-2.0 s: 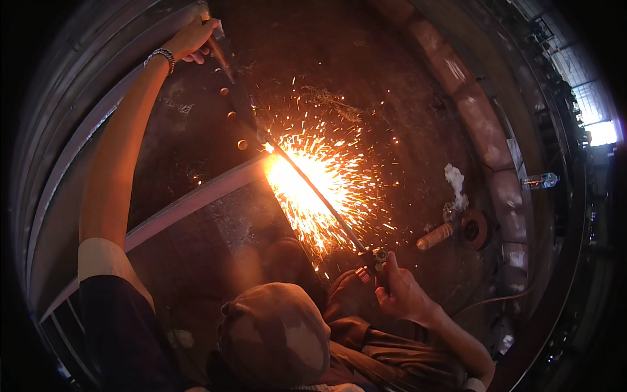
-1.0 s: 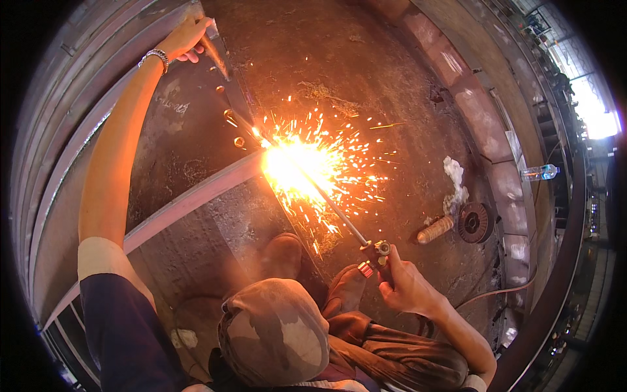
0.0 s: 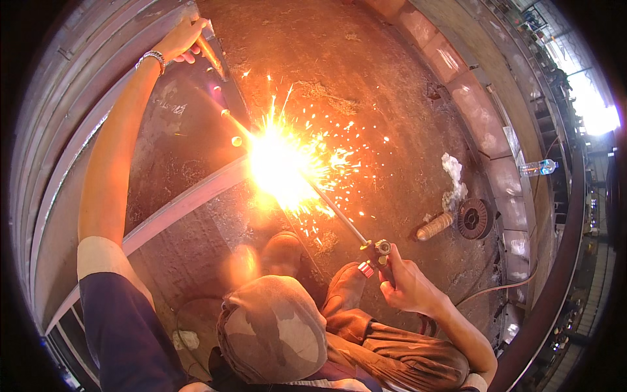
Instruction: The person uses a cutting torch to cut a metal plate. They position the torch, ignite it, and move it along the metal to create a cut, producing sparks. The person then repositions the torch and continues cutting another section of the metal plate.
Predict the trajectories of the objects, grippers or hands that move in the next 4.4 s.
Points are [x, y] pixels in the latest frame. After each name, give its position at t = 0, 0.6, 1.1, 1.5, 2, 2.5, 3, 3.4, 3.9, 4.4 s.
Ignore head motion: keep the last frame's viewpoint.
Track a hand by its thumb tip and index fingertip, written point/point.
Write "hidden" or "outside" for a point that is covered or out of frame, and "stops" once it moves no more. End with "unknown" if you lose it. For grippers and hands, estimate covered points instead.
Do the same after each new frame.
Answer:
long metal gas cutting torch: [351, 226] [373, 213] [348, 212] [338, 210] [378, 212] [441, 121] [282, 87] [299, 86] [377, 120] [424, 210]
metal-handled hammer: [211, 55] [211, 54] [212, 53] [215, 49] [174, 89] [140, 106] [136, 102] stops
red and green twin gas hose: [492, 289] [431, 322] [417, 312] [408, 303] [421, 310] [459, 269] [370, 221] [381, 216] [438, 251] [427, 316]
left hand: [206, 20]/[197, 24] [203, 19]/[193, 28] [196, 21]/[185, 31] [193, 20]/[196, 30] [141, 60]/[138, 82] [118, 81]/[117, 102] [120, 84]/[122, 99] [120, 84]/[122, 100] [119, 86]/[122, 93] unknown
right hand: [387, 282]/[387, 250] [397, 277]/[399, 245] [375, 272]/[376, 250] [364, 265]/[366, 243] [398, 262]/[399, 240] [457, 167]/[454, 141] [316, 127]/[314, 105] [330, 124]/[326, 103] [403, 167]/[403, 146] [418, 254]/[425, 237]

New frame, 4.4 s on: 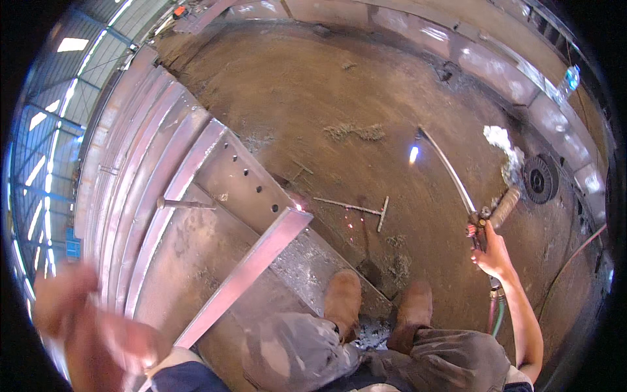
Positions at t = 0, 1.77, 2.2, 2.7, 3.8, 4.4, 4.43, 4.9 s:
long metal gas cutting torch: [467, 202] [464, 226] [515, 188] [591, 257] hidden hidden hidden hidden
red and green twin gas hose: [496, 316] [490, 322] [523, 352] hidden hidden hidden hidden hidden
left hand: [106, 280]/[86, 268] [141, 210]/[132, 207] [159, 241]/[153, 243] outside [70, 278]/[205, 347] unknown
right hand: [476, 250]/[478, 229] [470, 267]/[469, 245] [521, 261]/[517, 235] [542, 373]/[549, 353] unknown

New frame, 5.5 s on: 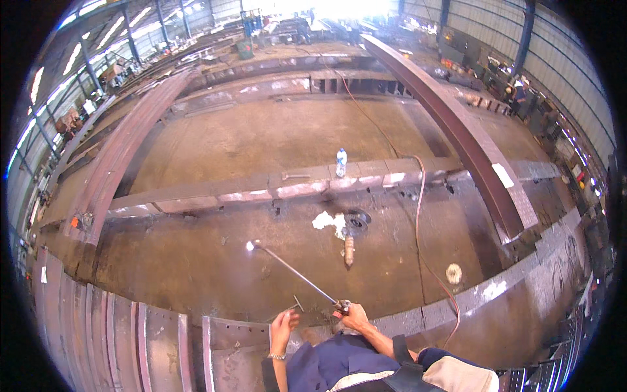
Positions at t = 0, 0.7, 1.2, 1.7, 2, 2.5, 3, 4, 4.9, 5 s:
long metal gas cutting torch: [321, 291] [362, 271] [345, 260] [329, 264] [311, 292] [240, 338] [166, 336] [179, 388] [97, 381] [95, 386]
red and green twin gas hose: [436, 279] [414, 233] [406, 237] [397, 241] [340, 291] [272, 344] [202, 351] hidden hidden hidden
left hand: [287, 313]/[293, 312] outside outside outside outside outside outside outside [76, 373]/[86, 373] [73, 373]/[82, 375]
right hand: [331, 312]/[337, 306] [362, 292]/[365, 297] [359, 289]/[358, 286] [346, 286]/[349, 290] [323, 310]/[325, 317] [253, 361]/[258, 365] [180, 361]/[182, 363] outside outside outside

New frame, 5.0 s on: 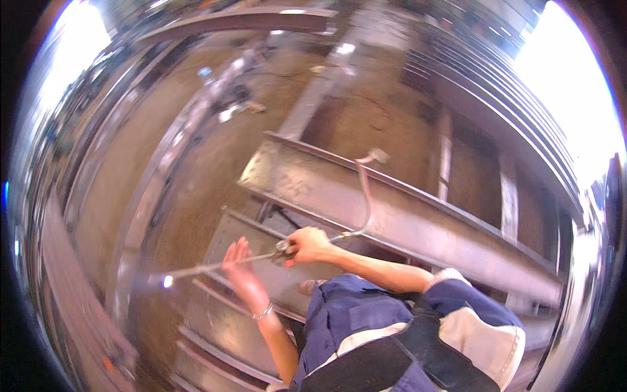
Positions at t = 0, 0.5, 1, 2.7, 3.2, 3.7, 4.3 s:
long metal gas cutting torch: [260, 258] [224, 326] [212, 346] [281, 137] [235, 153] [222, 191] hidden
red and green twin gas hose: [367, 196] [377, 223] [325, 234] [501, 279] [473, 256] [470, 237] [482, 278]
left hand: [222, 265]/[231, 245] [179, 349]/[202, 347] outside [270, 86]/[266, 94] [209, 120]/[199, 116] [176, 163]/[178, 163] [236, 122]/[239, 135]
right hand: [287, 265]/[291, 250] [281, 287]/[267, 278] [315, 230]/[319, 236] [519, 267]/[517, 268] [483, 252]/[481, 253] [478, 230]/[478, 233] [362, 221]/[379, 196]

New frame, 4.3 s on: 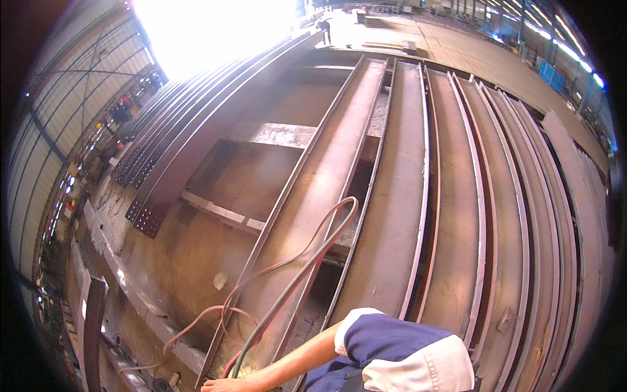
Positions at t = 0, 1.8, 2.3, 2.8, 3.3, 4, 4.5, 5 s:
red and green twin gas hose: [318, 253] [335, 289] [314, 298] [307, 288] [314, 237] [322, 181] [228, 298] outside
right hand: outside [353, 264]/[332, 273] [322, 219]/[318, 223] [330, 118]/[326, 107] unknown

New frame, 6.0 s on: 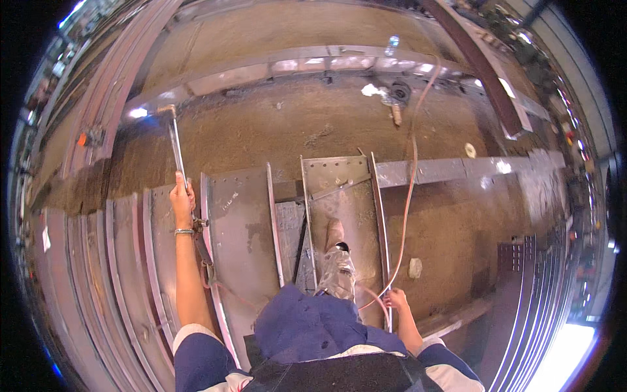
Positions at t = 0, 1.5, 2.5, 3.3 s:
long metal gas cutting torch: [184, 191] [280, 194] [283, 194] [278, 196]
red and green twin gas hose: [404, 240] [289, 254] [269, 255] [269, 258]
left hand: [178, 173]/[188, 192] [256, 201]/[261, 208] [288, 224]/[282, 227] [286, 229]/[281, 232]
right hand: [388, 291]/[385, 293] [277, 216]/[277, 219] [278, 208]/[276, 208] [289, 184]/[286, 190]

